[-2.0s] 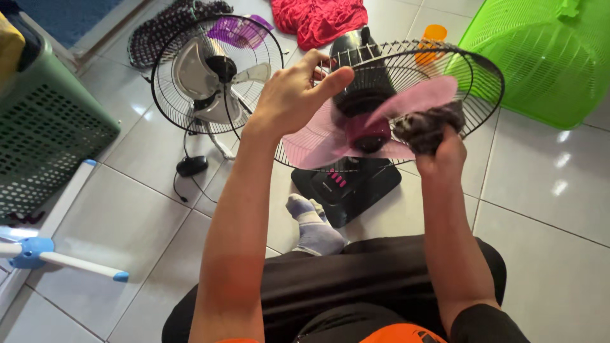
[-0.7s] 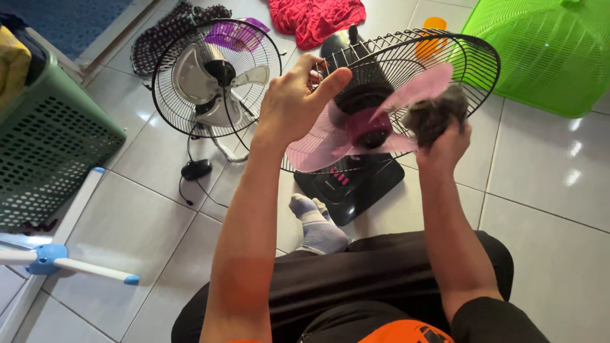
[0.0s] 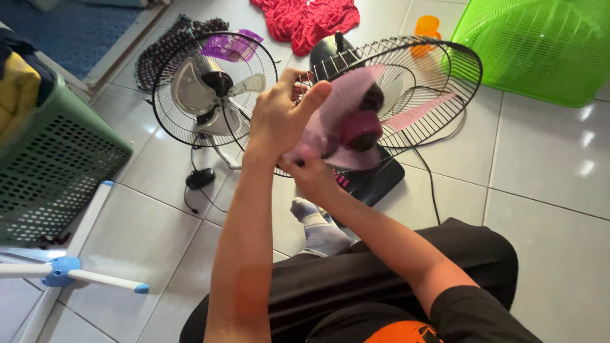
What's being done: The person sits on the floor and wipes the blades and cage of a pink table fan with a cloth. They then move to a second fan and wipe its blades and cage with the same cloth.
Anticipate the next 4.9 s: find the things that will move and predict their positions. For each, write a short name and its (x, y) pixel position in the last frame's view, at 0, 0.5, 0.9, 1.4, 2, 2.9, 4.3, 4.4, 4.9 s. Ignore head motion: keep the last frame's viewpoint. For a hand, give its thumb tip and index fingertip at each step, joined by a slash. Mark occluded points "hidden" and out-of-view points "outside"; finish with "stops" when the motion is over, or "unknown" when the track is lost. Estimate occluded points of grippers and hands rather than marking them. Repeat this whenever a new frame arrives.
grey cleaning cloth: (310, 148) (403, 137) (405, 125) (354, 184) (349, 183) hidden (410, 192) (415, 191) (336, 163)
table fan with pink blades: (362, 116) (362, 118) (361, 114) (350, 70) stops
small fan with silver blades: (215, 91) (215, 91) (215, 91) (215, 91) (215, 91) (215, 88) (238, 145) (237, 139) (216, 147)
left hand: (328, 86)/(307, 77) (331, 88)/(309, 73) (313, 93)/(297, 67) (272, 225)/(264, 217) (296, 220)/(290, 213) (277, 157)/(258, 146) (275, 224)/(255, 214) (265, 221)/(242, 210) (225, 246)/(228, 233)
right hand: (291, 170)/(281, 161) (414, 140)/(413, 133) (404, 145)/(405, 134) (361, 200)/(357, 191) (352, 175)/(357, 160) (351, 122)/(360, 104) (406, 193)/(420, 173) (410, 191)/(424, 172) (333, 166)/(344, 143)

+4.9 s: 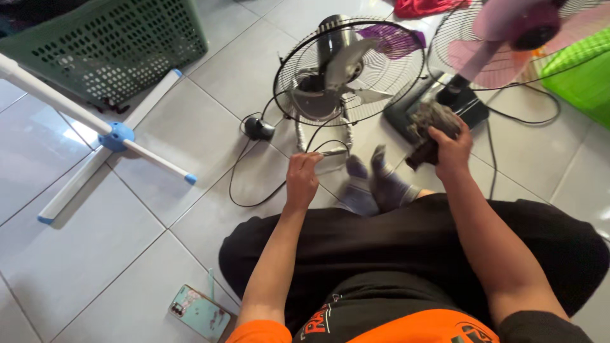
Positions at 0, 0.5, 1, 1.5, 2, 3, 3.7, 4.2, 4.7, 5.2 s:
grey cleaning cloth: (432, 129) (391, 112) (407, 92) (383, 128) (319, 142) (330, 150) (340, 147) (305, 161) (347, 131) (315, 155)
small fan with silver blades: (343, 74) (328, 74) (328, 74) (328, 74) (320, 54) (313, 56) (318, 68) (306, 72) (308, 75) (289, 77)
left hand: (310, 169)/(319, 157) (259, 166)/(257, 160) (269, 129)/(262, 123) (274, 150)/(260, 134) (290, 145)/(277, 143) (301, 152)/(291, 150) (314, 166)/(306, 159) (306, 166)/(296, 160) (305, 160)/(293, 155) (308, 159)/(297, 145)
right hand: (430, 130)/(447, 113) (415, 109)/(395, 95) (435, 83)/(413, 68) (396, 115)/(386, 113) (311, 159)/(299, 151) (332, 148)/(323, 138) (335, 143)/(344, 131) (306, 165)/(298, 154) (352, 128)/(354, 119) (313, 164)/(309, 152)

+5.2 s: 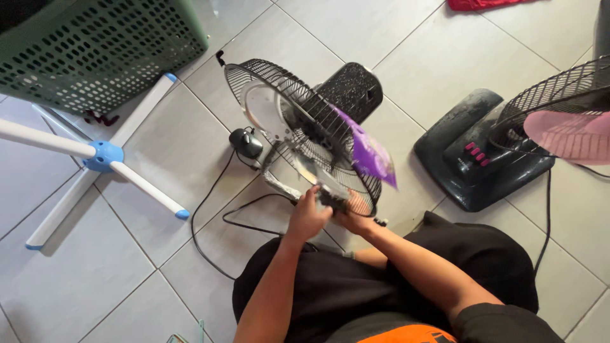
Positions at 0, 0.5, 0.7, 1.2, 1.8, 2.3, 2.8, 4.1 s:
grey cleaning cloth: (338, 200) (341, 172) (342, 162) (346, 124) (371, 151) (359, 158) (345, 134) (373, 189)
small fan with silver blades: (310, 133) (299, 143) (288, 144) (285, 161) (294, 169) (301, 198) (289, 196) (299, 193)
left hand: (329, 208)/(315, 186) (354, 234)/(349, 224) (333, 252)/(333, 233) (301, 273)/(298, 262) (313, 288)/(312, 275) (305, 264)/(278, 235) (308, 261)/(288, 243) (327, 267)/(310, 247)
right hand: (336, 211)/(331, 196) (339, 164)/(338, 154) (353, 144)/(353, 136) (348, 130)/(353, 119) (378, 167)/(372, 154) (318, 186)/(312, 167) (302, 147)/(307, 142) (391, 159)/(368, 151)

